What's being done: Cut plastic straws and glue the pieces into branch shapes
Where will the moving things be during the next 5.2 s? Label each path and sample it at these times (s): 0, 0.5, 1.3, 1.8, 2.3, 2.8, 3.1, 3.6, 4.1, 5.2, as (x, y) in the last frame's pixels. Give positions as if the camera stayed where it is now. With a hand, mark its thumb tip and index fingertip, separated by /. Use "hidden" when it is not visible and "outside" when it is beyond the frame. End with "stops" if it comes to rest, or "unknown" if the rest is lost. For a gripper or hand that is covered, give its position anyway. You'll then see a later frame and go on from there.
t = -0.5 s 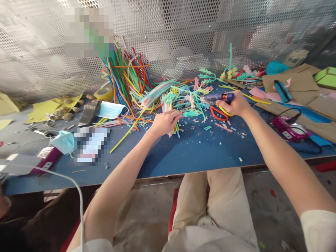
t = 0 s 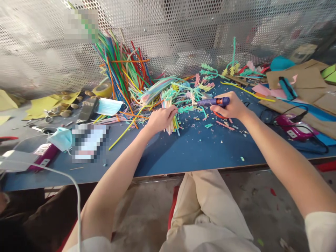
dark blue hot glue gun: (215, 102) (216, 102) (213, 107) (212, 108) (212, 107) (226, 89) (235, 99) (241, 103) stops
mint green straw branch: (186, 109) (187, 108) (188, 112) (188, 113) (188, 113) (188, 110) (188, 110) (188, 111) (188, 110) (192, 114)
short mint green straw piece: (208, 125) (208, 125) (208, 125) (208, 125) (208, 125) (208, 125) (208, 125) (209, 126) (207, 120) (196, 113)
left hand: (175, 112)/(176, 112) (176, 111)/(176, 114) (179, 114)/(178, 115) (180, 114)/(179, 115) (180, 115)/(179, 116) (179, 113)/(178, 114) (179, 113)/(178, 115) (179, 114)/(177, 115) (179, 114)/(178, 115) (184, 116)/(183, 116)
right hand: (209, 110)/(222, 110) (209, 109)/(223, 110) (206, 114)/(217, 114) (205, 114)/(218, 115) (206, 114)/(219, 115) (218, 94)/(222, 101) (227, 100)/(234, 91) (210, 130)/(212, 128) (209, 124)/(212, 123) (200, 113)/(201, 116)

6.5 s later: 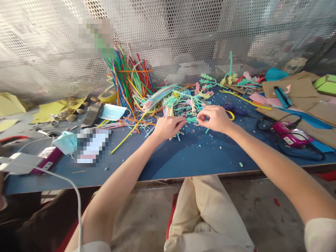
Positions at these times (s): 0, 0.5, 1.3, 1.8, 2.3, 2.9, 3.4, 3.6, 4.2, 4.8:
mint green straw branch: (192, 120) (192, 119) (192, 118) (192, 118) (193, 118) (193, 119) (192, 117) (194, 122) (196, 126) (196, 126)
left hand: (185, 122)/(184, 121) (184, 122)/(184, 122) (183, 120)/(183, 120) (183, 121)/(184, 119) (184, 121)/(184, 118) (184, 122)/(184, 119) (184, 122)/(183, 121) (186, 126)/(184, 125) (153, 108)/(153, 108) (150, 120)/(149, 120)
right hand: (199, 119)/(200, 121) (198, 117)/(200, 120) (204, 111)/(207, 114) (201, 116)/(200, 118) (214, 106)/(214, 106) (231, 103)/(232, 104) (229, 107)/(229, 107) stops

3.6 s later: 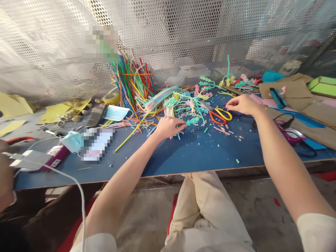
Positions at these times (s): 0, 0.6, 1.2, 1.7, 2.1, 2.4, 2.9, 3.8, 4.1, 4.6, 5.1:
dark blue hot glue gun: (237, 113) (237, 113) (237, 113) (237, 113) (237, 113) (237, 113) (237, 93) (205, 98) (204, 97) (204, 98) (214, 91)
left hand: (185, 125)/(184, 125) (154, 109)/(154, 109) (151, 120)/(151, 120) (156, 101)/(157, 100) (165, 79)/(163, 76) (180, 76)/(177, 74) (195, 113)/(200, 112) (191, 111)/(191, 110) (189, 110)/(189, 109) (189, 108)/(189, 106) (186, 107)/(186, 105)
right hand: (225, 109)/(227, 109) (224, 108)/(226, 109) (227, 108)/(226, 109) (225, 108)/(226, 109) (230, 103)/(228, 104) (232, 111)/(234, 106) (227, 101)/(234, 96) (200, 109)/(203, 100) (200, 109)/(202, 100) (196, 111)/(199, 101) (205, 103)/(209, 94)

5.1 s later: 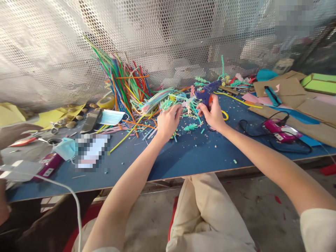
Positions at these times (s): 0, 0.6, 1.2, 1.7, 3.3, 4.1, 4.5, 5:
dark blue hot glue gun: (207, 93) (210, 93) (210, 96) (207, 98) hidden (205, 101) (232, 99) (234, 108)
scissors with red and yellow handles: (216, 115) (216, 115) (216, 115) (216, 115) (216, 115) (216, 115) (216, 115) (203, 115)
mint green straw branch: (191, 127) (191, 127) (191, 127) (191, 127) (191, 127) (188, 115) (180, 109) (176, 108)
left hand: (181, 109)/(181, 107) (178, 108)/(180, 105) (177, 108)/(178, 108) (181, 107)/(178, 108) (158, 107)/(160, 106) (179, 120)/(179, 121) (171, 113)/(174, 113) (169, 111)/(172, 112)
right hand: (200, 104)/(204, 95) (199, 108)/(202, 97) (199, 110)/(202, 95) (197, 111)/(200, 99) unknown

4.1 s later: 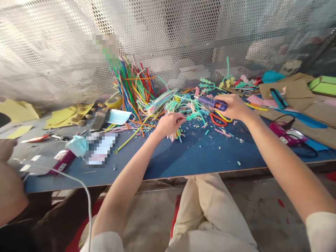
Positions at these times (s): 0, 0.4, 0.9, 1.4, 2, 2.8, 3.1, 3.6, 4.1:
dark blue hot glue gun: (213, 104) (238, 101) (240, 110) stops
scissors with red and yellow handles: (216, 116) (216, 116) (209, 118) (210, 104) (196, 119) (194, 119) (197, 121) (198, 117) (197, 118)
mint green straw branch: (193, 116) (186, 110) (182, 109) (173, 100) (173, 100) (179, 100) stops
left hand: (185, 121)/(185, 122) (177, 113)/(179, 114) (175, 112)/(178, 113) (166, 106)/(169, 106) (166, 108)/(169, 106) (171, 109)/(172, 108) stops
right hand: (214, 108)/(210, 104) (234, 107)/(243, 100) (216, 121)/(220, 119) (210, 106)/(217, 106) (200, 116)/(209, 112) (196, 119)/(205, 115) (197, 119)/(210, 117) (198, 119)/(205, 114) (196, 119)/(206, 114)

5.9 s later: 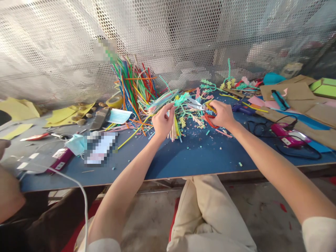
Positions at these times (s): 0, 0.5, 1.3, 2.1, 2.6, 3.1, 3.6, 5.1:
right hand: (200, 116)/(209, 111) (203, 114)/(210, 113) (201, 116)/(210, 110) (202, 115)/(211, 110) (202, 115)/(210, 110) (202, 114)/(212, 111) (207, 113)/(214, 114) (204, 114)/(215, 112)

